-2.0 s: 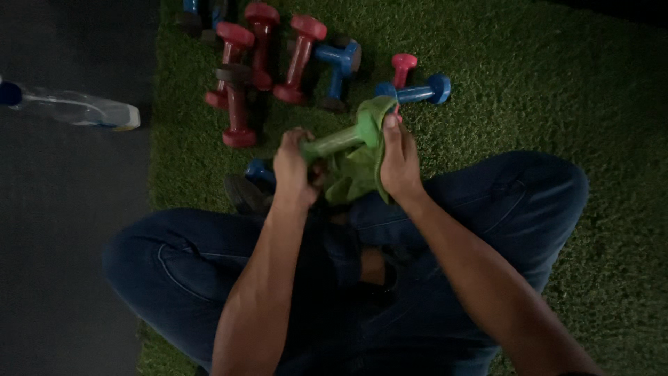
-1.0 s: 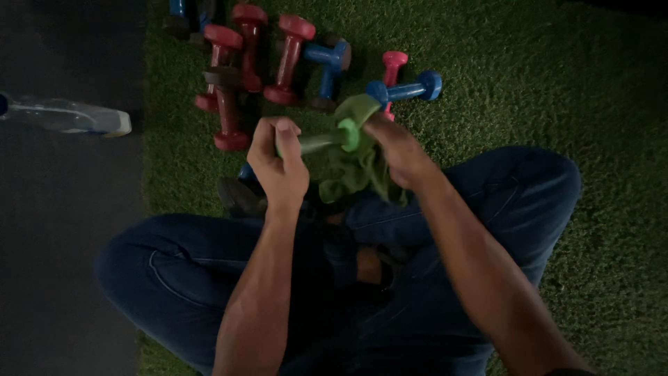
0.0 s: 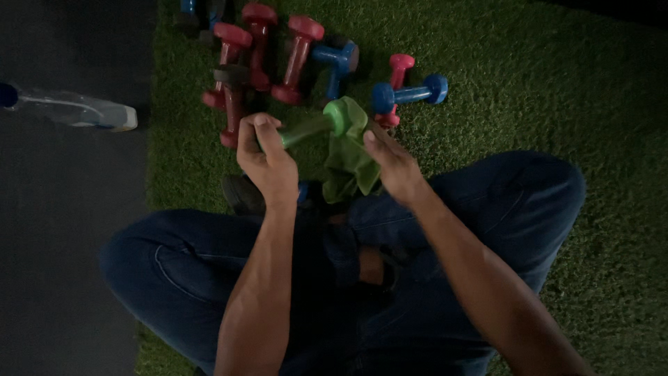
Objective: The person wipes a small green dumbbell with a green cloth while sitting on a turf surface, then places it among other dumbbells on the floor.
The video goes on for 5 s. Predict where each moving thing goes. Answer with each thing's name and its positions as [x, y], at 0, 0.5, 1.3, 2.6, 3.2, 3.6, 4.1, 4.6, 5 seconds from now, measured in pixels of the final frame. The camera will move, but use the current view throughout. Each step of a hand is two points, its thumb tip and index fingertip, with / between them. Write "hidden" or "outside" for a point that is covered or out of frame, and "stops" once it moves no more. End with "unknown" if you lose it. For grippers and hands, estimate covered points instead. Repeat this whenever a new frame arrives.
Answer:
green dumbbell: [305, 128] [311, 131] [322, 136] [332, 141] [334, 150] [326, 152] [325, 152] [292, 126] [403, 134]
green cloth: [351, 153] [359, 144] [365, 141] [360, 155] [360, 163] [362, 165] [357, 174] [354, 177] [359, 149]
left hand: [256, 128]/[280, 137] [258, 128]/[282, 140] [277, 140]/[292, 141] [280, 131]/[305, 142] [296, 137]/[318, 150] [282, 133]/[308, 149] [270, 127]/[297, 144] [254, 139]/[265, 144] [384, 181]/[385, 172]
right hand: [369, 136]/[375, 118] [367, 163]/[377, 128] [415, 119]/[377, 110] [383, 130]/[373, 151] [377, 130]/[359, 137] [372, 135]/[361, 123] [360, 169]/[365, 142] [347, 163]/[346, 157] [382, 132]/[368, 156]

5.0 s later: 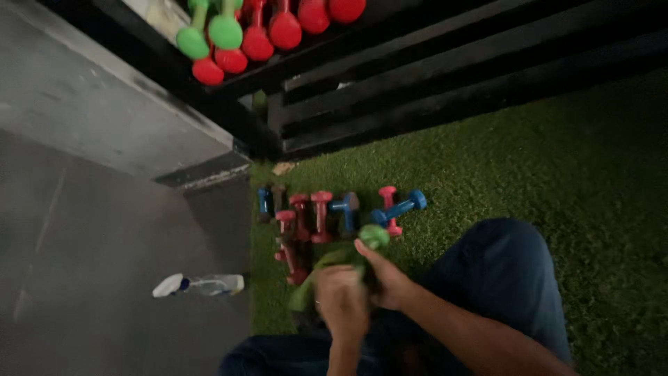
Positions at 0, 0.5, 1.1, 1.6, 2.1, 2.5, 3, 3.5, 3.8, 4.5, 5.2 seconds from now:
green dumbbell: [373, 251] [368, 257] [376, 265] [378, 273] [385, 255] [372, 282] [377, 291] [331, 284] [331, 281] [345, 283] [377, 279]
green cloth: [326, 269] [332, 274] [330, 271] [356, 304] [278, 251] [345, 263] [352, 248] [297, 269] [307, 250] [310, 286] [337, 268]
left hand: [346, 284]/[352, 279] [310, 274]/[313, 284] [312, 288]/[305, 281] [335, 282]/[329, 282] [279, 264]/[275, 275] [343, 286]/[335, 300] [356, 276]/[339, 253] [299, 280]/[283, 272] [318, 278]/[299, 259] [323, 282]/[310, 262] [354, 284]/[356, 264]
right hand: [355, 254]/[356, 273] [362, 265]/[348, 265] [361, 282]/[375, 286] [367, 301]/[377, 303] [377, 271]/[368, 253] [359, 293]/[357, 292] [361, 305]/[358, 310] [344, 306]/[343, 285] [356, 280]/[351, 297] [369, 276]/[367, 271] [379, 291]/[371, 273]

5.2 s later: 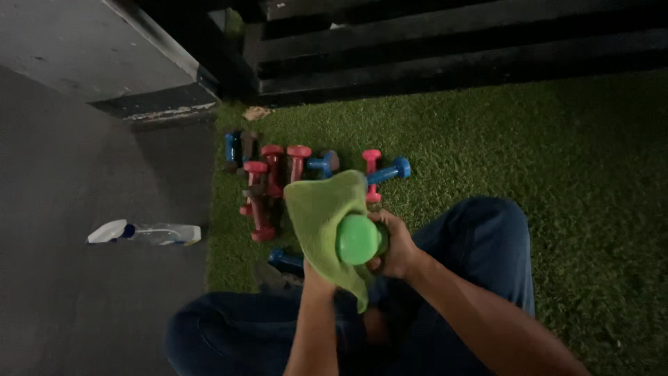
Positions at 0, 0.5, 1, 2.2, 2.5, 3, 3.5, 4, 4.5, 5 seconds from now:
green dumbbell: [364, 240] [356, 235] [367, 239] [364, 229] [363, 230] [369, 234] [352, 217] [341, 224] [340, 212] [333, 223]
green cloth: [324, 225] [340, 239] [348, 224] [329, 230] [326, 234] [328, 236] [327, 221] [332, 235] [320, 219] [315, 220]
left hand: [341, 243]/[344, 222] [323, 216]/[332, 213] [361, 244]/[359, 241] [336, 239]/[335, 251] [337, 241]/[335, 245] [340, 248]/[332, 236] [344, 229]/[339, 220] [324, 227]/[324, 227] [324, 221]/[321, 232] [320, 239]/[317, 234]
right hand: [365, 252]/[359, 233] [368, 238]/[364, 255] [378, 218]/[361, 238] [373, 227]/[362, 248] [371, 229]/[363, 248] [373, 230]/[366, 249] [363, 221]/[358, 239] [363, 229]/[346, 247] [353, 235]/[354, 224] [343, 263]/[352, 229]

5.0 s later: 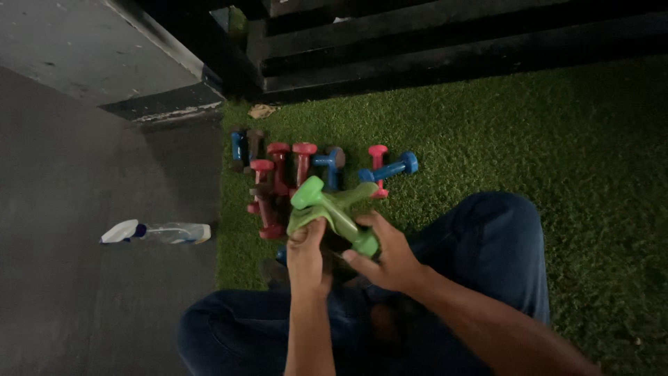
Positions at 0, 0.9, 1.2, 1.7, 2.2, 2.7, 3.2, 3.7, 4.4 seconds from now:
green dumbbell: [336, 217] [334, 223] [359, 249] [352, 223] [354, 220] [350, 232] [351, 223] stops
green cloth: [318, 214] [325, 233] [337, 222] [312, 238] [344, 231] [305, 228] [341, 234] [284, 221] [324, 222]
left hand: [323, 233]/[321, 229] [355, 238]/[337, 224] [368, 264]/[347, 233] [345, 239]/[340, 238] [372, 243]/[362, 234] [344, 250]/[336, 233] [366, 251]/[354, 237] [293, 262]/[289, 256] [299, 229]/[300, 209]
right hand: [347, 257]/[356, 223] [377, 208]/[353, 214] [366, 244]/[362, 218] [376, 207]/[353, 224] [379, 213]/[358, 230] [370, 217]/[355, 246] [369, 218]/[349, 242] [378, 206]/[358, 216] [381, 203]/[363, 211]

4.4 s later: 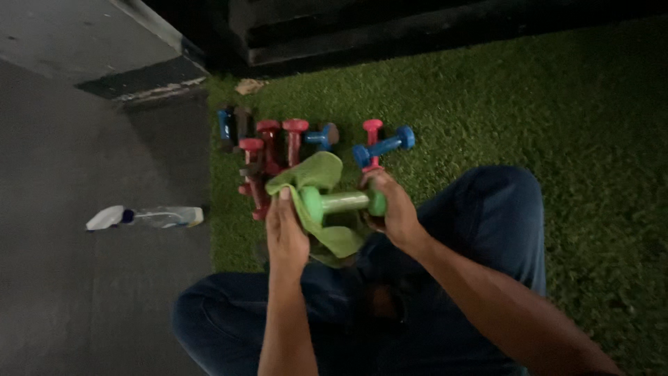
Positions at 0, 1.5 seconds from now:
green dumbbell: [343, 203] [354, 214]
left hand: [290, 212]/[291, 191] [327, 217]/[336, 200]
right hand: [376, 182]/[357, 191] [346, 225]/[355, 215]

